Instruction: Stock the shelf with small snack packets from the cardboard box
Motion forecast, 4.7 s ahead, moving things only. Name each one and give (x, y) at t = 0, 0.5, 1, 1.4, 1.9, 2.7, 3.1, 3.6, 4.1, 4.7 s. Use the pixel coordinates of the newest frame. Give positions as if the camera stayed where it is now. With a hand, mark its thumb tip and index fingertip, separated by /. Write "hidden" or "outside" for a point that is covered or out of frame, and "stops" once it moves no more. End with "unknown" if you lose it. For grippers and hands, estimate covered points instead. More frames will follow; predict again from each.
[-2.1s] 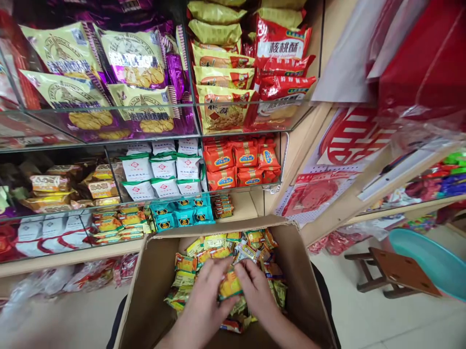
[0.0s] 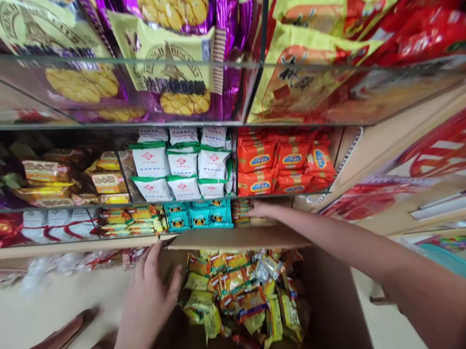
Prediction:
orange and green snack packet: hidden (244, 299) (245, 301) (275, 328) (282, 294) (242, 213) (239, 215) (237, 216) (243, 212) hidden
left hand: (178, 267)/(157, 241) (200, 270)/(210, 260) (223, 295)/(226, 287) (240, 296)/(245, 297) (213, 294)/(215, 286) (194, 252)/(190, 241) (194, 251)/(190, 239) (195, 252)/(191, 239) (197, 252)/(191, 241) (240, 256)/(243, 242)
right hand: (245, 216)/(248, 212) (303, 322)/(295, 322) (252, 327)/(251, 293) (279, 282)/(275, 299) (288, 289)/(280, 270) (248, 223)/(247, 215) (246, 222)/(242, 215) (239, 221)/(233, 214) (250, 223)/(244, 214) (300, 339)/(287, 337)

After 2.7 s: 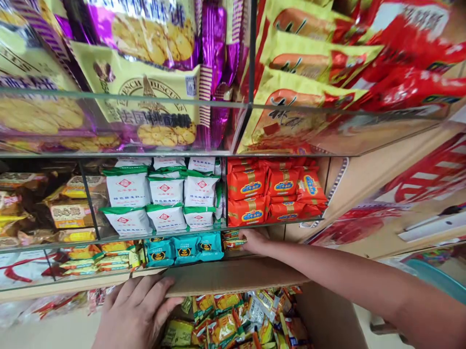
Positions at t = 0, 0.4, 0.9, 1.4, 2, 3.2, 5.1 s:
left hand: (177, 297)/(173, 281) (177, 296)/(173, 279) (178, 297)/(174, 279) (180, 299)/(174, 282) (232, 295)/(236, 275) outside (167, 304)/(160, 282)
right hand: (240, 249)/(240, 240) (239, 249)/(235, 240) (231, 249)/(224, 239) (243, 253)/(236, 242) outside outside unknown

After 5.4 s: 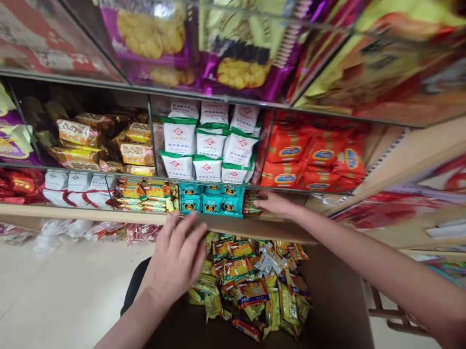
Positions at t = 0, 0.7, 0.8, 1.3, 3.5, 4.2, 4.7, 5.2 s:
orange and green snack packet: hidden (242, 270) (245, 275) (284, 293) hidden hidden hidden hidden
orange and green snack packet: hidden hidden hidden hidden (237, 273) (280, 309) outside outside
left hand: (206, 249)/(211, 232) (240, 255)/(237, 251) (242, 261)/(240, 257) (278, 295)/(270, 277) (197, 252)/(197, 228) (240, 297)/(256, 280) (276, 290)/(274, 293) (272, 300)/(271, 306)
right hand: (260, 207)/(260, 201) (276, 307)/(273, 299) (270, 299)/(268, 281) (312, 277)/(300, 292) (248, 194)/(249, 192) (293, 295)/(279, 288) (312, 297)/(288, 299) (300, 337)/(286, 312)

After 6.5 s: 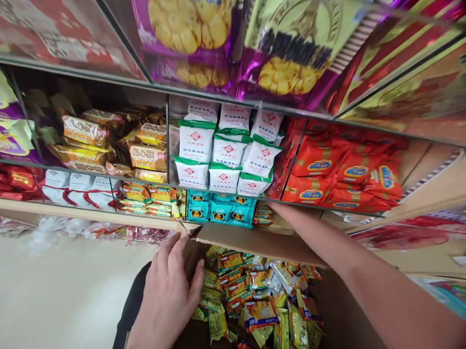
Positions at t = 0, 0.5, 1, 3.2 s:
left hand: (201, 262)/(188, 235) (203, 264)/(188, 235) (222, 294)/(236, 279) (242, 304)/(242, 289)

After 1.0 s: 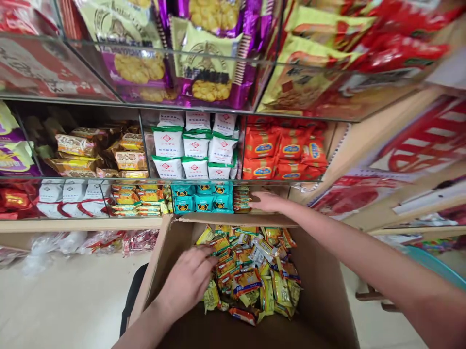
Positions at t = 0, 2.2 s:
left hand: (206, 263)/(217, 250) (217, 261)/(220, 255)
right hand: (250, 198)/(255, 192) (251, 203)/(250, 205)

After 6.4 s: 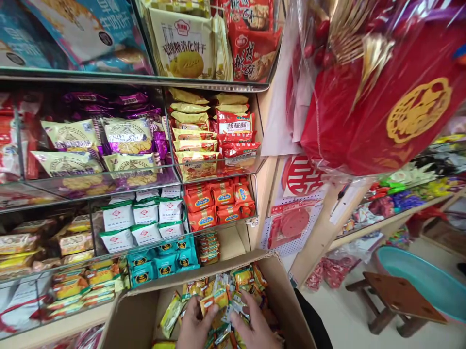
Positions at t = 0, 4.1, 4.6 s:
left hand: (219, 304)/(212, 304) (146, 347)/(163, 330) (172, 330)/(180, 297)
right hand: (236, 313)/(239, 294) (216, 256)/(218, 247) (244, 337)/(236, 337)

